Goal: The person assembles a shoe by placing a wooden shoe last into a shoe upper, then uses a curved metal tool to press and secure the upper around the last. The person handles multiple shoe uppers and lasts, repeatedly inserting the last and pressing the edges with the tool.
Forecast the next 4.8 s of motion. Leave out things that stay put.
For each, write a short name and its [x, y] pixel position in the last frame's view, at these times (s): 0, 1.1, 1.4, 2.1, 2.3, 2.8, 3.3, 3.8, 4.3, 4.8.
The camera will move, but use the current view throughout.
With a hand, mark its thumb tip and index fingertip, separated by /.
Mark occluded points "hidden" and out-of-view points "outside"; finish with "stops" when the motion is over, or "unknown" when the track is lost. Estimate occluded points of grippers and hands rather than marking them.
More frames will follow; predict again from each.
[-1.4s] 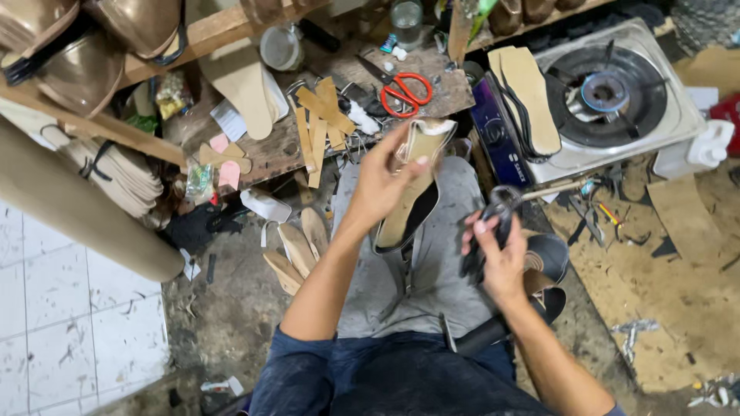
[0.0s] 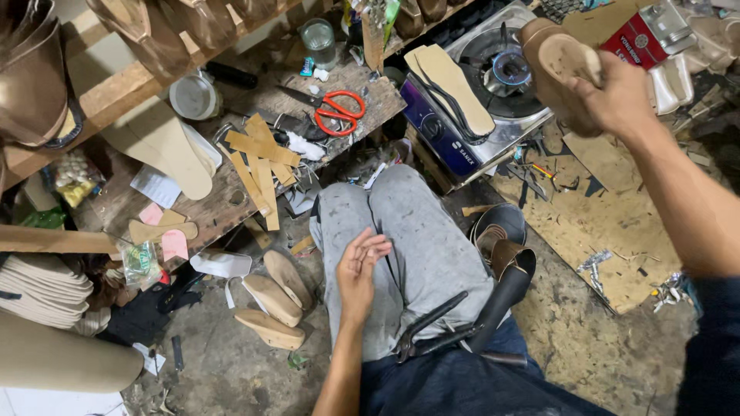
bronze shoe upper on a last: [563, 72] [390, 242] [392, 222] [414, 201] [415, 200] [404, 207] [402, 203] [399, 196] [398, 209] [397, 215]
black metal lasting pincers: [430, 330] [430, 330] [411, 347] [485, 205] [482, 166] [460, 162] [463, 210] [444, 212] [471, 212] [450, 216]
left hand: [372, 247]/[371, 227] [357, 209]/[353, 186] [391, 198]/[370, 159] [420, 179]/[415, 147] [417, 181]/[417, 149] [416, 191]/[412, 158] [409, 193]/[406, 160] [413, 196]/[404, 152] [418, 201]/[418, 161] [405, 201]/[402, 157]
right hand: [573, 82]/[581, 61] [437, 232]/[415, 254] [421, 339]/[419, 322] [463, 214]/[478, 205] [449, 183]/[470, 173] [437, 176]/[455, 168] [455, 221]/[438, 220] [432, 210]/[420, 209] [445, 202]/[436, 212] [428, 209]/[422, 214]

